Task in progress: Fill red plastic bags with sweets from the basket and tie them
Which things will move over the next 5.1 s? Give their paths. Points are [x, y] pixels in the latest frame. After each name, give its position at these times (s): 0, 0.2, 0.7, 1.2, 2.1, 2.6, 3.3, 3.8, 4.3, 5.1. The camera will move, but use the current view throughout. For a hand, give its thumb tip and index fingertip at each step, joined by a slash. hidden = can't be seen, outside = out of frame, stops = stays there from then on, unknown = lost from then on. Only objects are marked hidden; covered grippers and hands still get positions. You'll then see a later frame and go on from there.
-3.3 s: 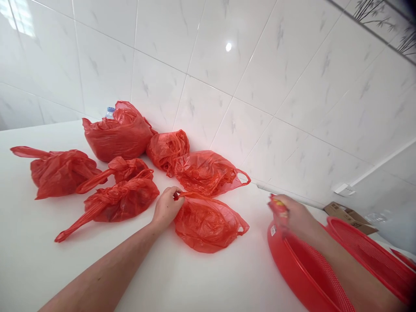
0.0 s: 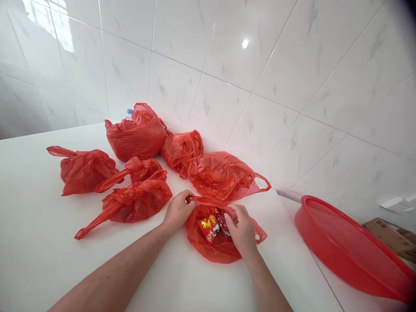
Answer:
red plastic bag: [218, 232] [218, 232] [218, 231] [219, 232] [221, 231] [220, 231] [219, 232] [222, 231] [234, 221] [225, 223]
left hand: [193, 201]/[195, 201] [195, 201]/[195, 202] [201, 203]/[200, 199] [200, 203]/[200, 200] [201, 204]/[199, 197] [205, 202]/[201, 199] [202, 202]/[201, 197] [201, 203]/[200, 192] [199, 191]/[195, 180] [216, 204]/[213, 172]
right hand: [228, 214]/[228, 207] [233, 215]/[231, 216] [228, 219]/[229, 209] [234, 225]/[229, 213] [237, 226]/[239, 219] [225, 232]/[227, 221] [227, 222]/[228, 219] [256, 235]/[261, 243] [290, 220]/[287, 217] [306, 230]/[286, 208]

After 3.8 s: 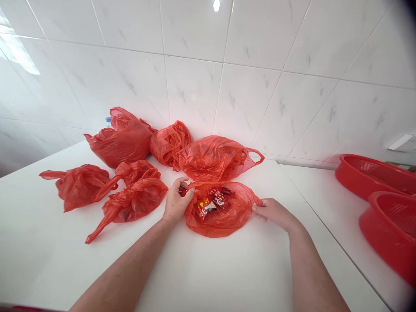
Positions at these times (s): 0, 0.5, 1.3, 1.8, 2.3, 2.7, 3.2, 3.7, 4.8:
red plastic bag: [218, 210] [223, 199] [219, 202] [219, 206] [225, 213] [220, 222] [219, 224] [219, 225] [222, 228]
left hand: [193, 190]/[190, 180] [184, 180]/[179, 170] [190, 188]/[185, 158] unknown
right hand: [253, 207]/[259, 212] [280, 185]/[277, 184] [295, 191]/[277, 175] [247, 194]/[242, 182] [264, 185]/[259, 197] [242, 198]/[234, 202] [231, 207]/[228, 213] [224, 204]/[217, 202] [232, 195]/[224, 204]

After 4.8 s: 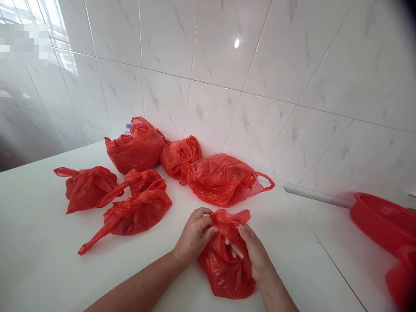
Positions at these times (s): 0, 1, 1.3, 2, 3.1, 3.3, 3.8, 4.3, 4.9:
red plastic bag: [226, 260] [231, 260] [233, 253] [236, 234] [210, 227] [168, 180] [124, 190] stops
left hand: [216, 226]/[215, 232] [220, 247]/[221, 247] [217, 238]/[218, 238] [205, 217]/[199, 227] [199, 219]/[210, 210] [155, 187]/[156, 172] [173, 188]/[174, 179] [214, 219]/[215, 202] unknown
right hand: [242, 223]/[231, 232] [239, 230]/[234, 220] [250, 222]/[247, 217] [268, 226]/[271, 221] [240, 222]/[235, 222] [239, 222]/[235, 222] [226, 216]/[230, 201] [234, 206]/[233, 195] [235, 197]/[235, 198]

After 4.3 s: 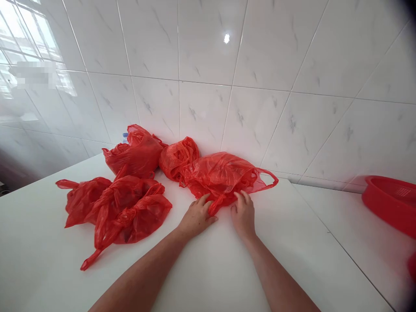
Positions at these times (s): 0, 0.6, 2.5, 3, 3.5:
red plastic bag: hidden hidden [268, 257] [267, 248] [280, 247]
small crumpled red plastic bag: hidden hidden [236, 212] [245, 202] [253, 179]
right hand: [235, 204]/[234, 193] [236, 195]/[236, 195] [287, 210]/[281, 206] [279, 233]/[280, 215] [291, 237]/[287, 223]

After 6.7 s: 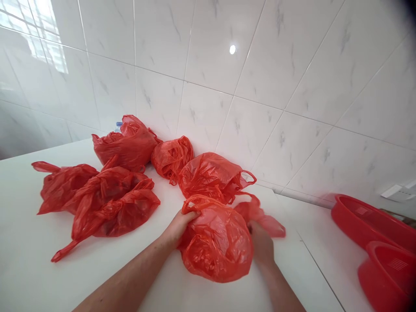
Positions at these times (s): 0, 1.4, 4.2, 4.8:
red plastic bag: [216, 241] [214, 238] [221, 250] [222, 243]
right hand: [246, 228]/[248, 234] [228, 231]/[224, 232] [230, 243]/[227, 243] [226, 229]/[225, 215]

